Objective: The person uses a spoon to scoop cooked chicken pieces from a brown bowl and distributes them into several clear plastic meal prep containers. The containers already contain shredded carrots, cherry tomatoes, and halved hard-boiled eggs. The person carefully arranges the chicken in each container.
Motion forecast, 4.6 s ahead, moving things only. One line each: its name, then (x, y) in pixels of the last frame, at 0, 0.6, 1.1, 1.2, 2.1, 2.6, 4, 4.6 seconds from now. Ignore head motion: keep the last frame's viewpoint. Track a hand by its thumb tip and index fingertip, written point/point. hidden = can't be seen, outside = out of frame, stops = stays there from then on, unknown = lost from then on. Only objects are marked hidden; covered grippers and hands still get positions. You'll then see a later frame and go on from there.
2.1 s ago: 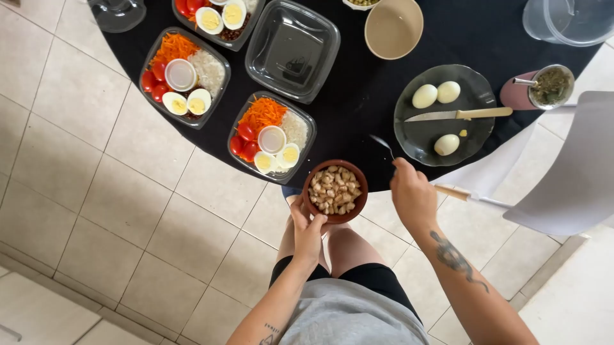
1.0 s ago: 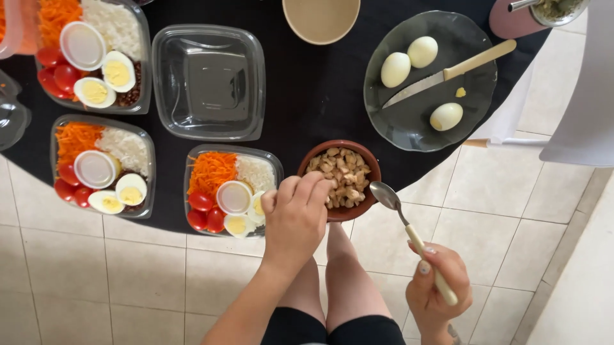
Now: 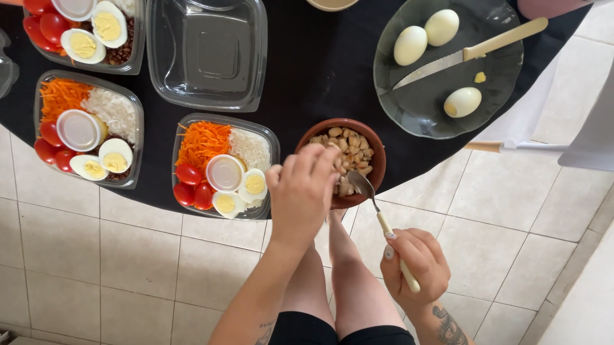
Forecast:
metal spoon with cream handle: (380, 218) (379, 203) (388, 171) (387, 166) (383, 161) (391, 162) (390, 153) (389, 161)
left hand: (333, 175)/(335, 150) (306, 178)/(313, 153) (340, 189)/(333, 185) (352, 195)/(325, 167) (338, 160)/(338, 128) (352, 159)/(338, 142) (285, 159)/(279, 136) (332, 157)/(324, 132)
right hand: (392, 246)/(392, 238) (393, 234)/(391, 223) (403, 203)/(402, 194) (401, 195)/(400, 186) (414, 174)/(407, 166) (427, 173)/(418, 167) (412, 186)/(413, 175) (409, 188)/(407, 179)

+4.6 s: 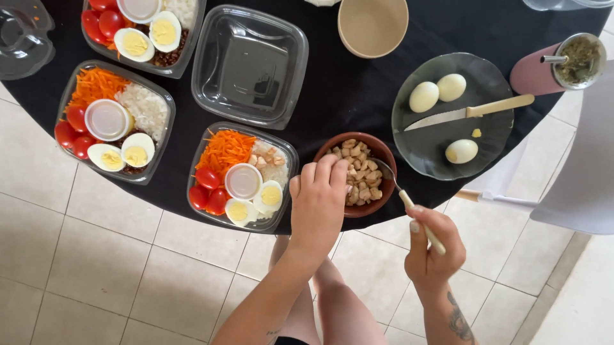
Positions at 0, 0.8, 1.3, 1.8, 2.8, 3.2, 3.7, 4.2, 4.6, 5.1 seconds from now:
metal spoon with cream handle: (402, 196) (408, 192) (412, 197) (395, 195) (403, 197) (313, 185) (302, 188) (425, 224) (397, 210) (409, 198)
spoonful of chicken pieces: hidden hidden hidden hidden (368, 178) (290, 165) (279, 161) (272, 163) stops
left hand: (346, 185)/(344, 162) (364, 182)/(359, 166) (331, 163)/(332, 152) (353, 187)/(343, 169) (360, 187)/(364, 167) (277, 179)/(271, 159) (256, 160)/(257, 156) (253, 184)/(256, 184) (357, 205)/(354, 177) (362, 193)/(367, 168)
right hand: (418, 221)/(417, 213) (443, 207)/(433, 198) (446, 215)/(440, 207) (425, 212)/(416, 204) (439, 212)/(431, 205) (339, 202)/(340, 193) (317, 220)/(318, 210) (452, 252)/(454, 241) (405, 228)/(402, 223) (446, 211)/(437, 205)

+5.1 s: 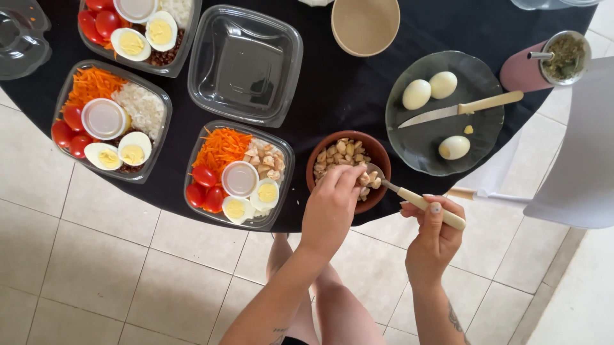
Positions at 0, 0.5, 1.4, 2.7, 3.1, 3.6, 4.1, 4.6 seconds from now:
metal spoon with cream handle: (402, 193) (399, 193) (286, 180) (402, 190) (387, 197) (385, 196) (375, 196) (382, 195)
spoonful of chicken pieces: (369, 178) (365, 176) (253, 154) hidden (260, 154) stops
left hand: (356, 188)/(361, 164) (351, 189)/(357, 172) (229, 154)/(232, 140) (262, 172)/(273, 153) (336, 200)/(327, 176) (328, 212)/(316, 180) (328, 210)/(314, 183) (332, 185)/(329, 180)
right hand: (439, 205)/(430, 200) (436, 206)/(427, 200) (296, 209)/(297, 197) (430, 220)/(429, 209) (410, 227)/(408, 213) (407, 218)/(402, 209) (403, 213)/(396, 207) (414, 202)/(407, 199)

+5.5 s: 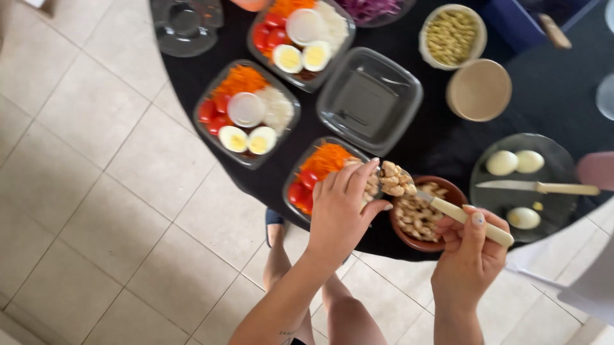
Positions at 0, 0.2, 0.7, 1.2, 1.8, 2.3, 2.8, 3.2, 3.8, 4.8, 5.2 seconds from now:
metal spoon with cream handle: (436, 202) (370, 156) (282, 125) (291, 136) (295, 128) (398, 185) (487, 260) (466, 244) (449, 246) (479, 254) (430, 199)
spoonful of chicken pieces: (395, 179) (338, 141) (273, 108) stops
spoonful of chicken pieces: hidden hidden hidden hidden hidden hidden hidden hidden hidden (434, 226) (387, 176)
left hand: (388, 205)/(373, 163) (312, 166)/(295, 120) (227, 103)/(222, 81) (251, 177)/(249, 166) (265, 104)/(260, 81) (283, 104)/(281, 89) (337, 127)/(339, 143) (405, 245)/(410, 221) (410, 248)/(406, 215) (431, 237)/(439, 208) (345, 180)/(346, 150)
right hand: (481, 217)/(473, 214) (406, 165)/(399, 162) (283, 149)/(283, 141) (289, 166)/(293, 158) (297, 154)/(301, 146) (411, 217)/(420, 218) (507, 300)/(510, 297) (477, 268)/(472, 260) (476, 263)/(467, 255) (517, 276)/(505, 270) (473, 213)/(462, 210)

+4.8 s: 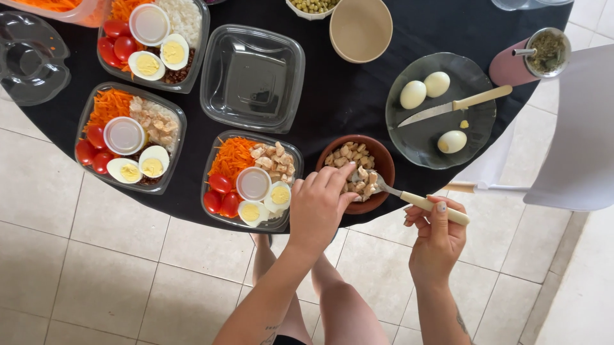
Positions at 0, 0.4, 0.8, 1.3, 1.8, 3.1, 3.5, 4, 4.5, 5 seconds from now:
metal spoon with cream handle: (404, 196) (326, 161) (183, 113) (158, 124) (380, 195) (381, 192) (392, 192) (403, 192) (265, 142) (184, 113)
spoonful of chicken pieces: (363, 181) (288, 151) (157, 107) (160, 122) (161, 122) (161, 122) (161, 122) (161, 122) (161, 122) hidden
spoonful of chicken pieces: hidden hidden hidden hidden hidden hidden (359, 178) (362, 176) (210, 129) (129, 97)
left hand: (356, 194)/(351, 164) (236, 172)/(222, 142) (82, 109)/(81, 94) (136, 108)/(135, 105) (202, 151)/(200, 143) (335, 198)/(329, 182) (350, 182)/(349, 173) (349, 198)/(340, 165) (193, 179)/(163, 146) (141, 134)/(137, 126)
right hand: (442, 204)/(431, 202) (365, 161)/(358, 161) (208, 116)/(207, 112) (163, 151)/(170, 140) (396, 225)/(398, 218) (412, 200)/(401, 195) (428, 199)/(415, 193) (441, 201)/(429, 198) (299, 142)/(292, 142) (212, 116)/(206, 111)

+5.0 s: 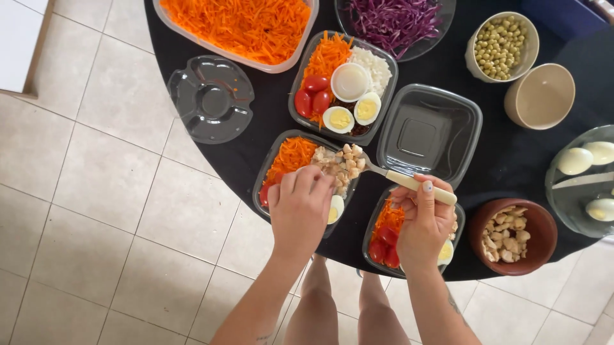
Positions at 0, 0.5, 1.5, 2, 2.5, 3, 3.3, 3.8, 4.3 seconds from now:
metal spoon with cream handle: (390, 175) (376, 174) (388, 187) (415, 199) (528, 231) (543, 234) (497, 223) (408, 195) (428, 201)
left hand: (333, 186)/(331, 178) (345, 176)/(342, 151) (334, 155)/(347, 146) (349, 154)/(350, 149) (366, 158)/(382, 154) (337, 166)/(340, 163) (329, 151)/(332, 146) (331, 172)/(338, 169) (329, 167)/(340, 162)
right hand: (428, 185)/(417, 177) (408, 192)/(397, 184) (413, 211)/(409, 202) (457, 212)/(446, 207) (586, 254)/(563, 243) (605, 257)/(579, 244) (549, 242)/(534, 236) (433, 214)/(429, 207) (467, 221)/(462, 217)

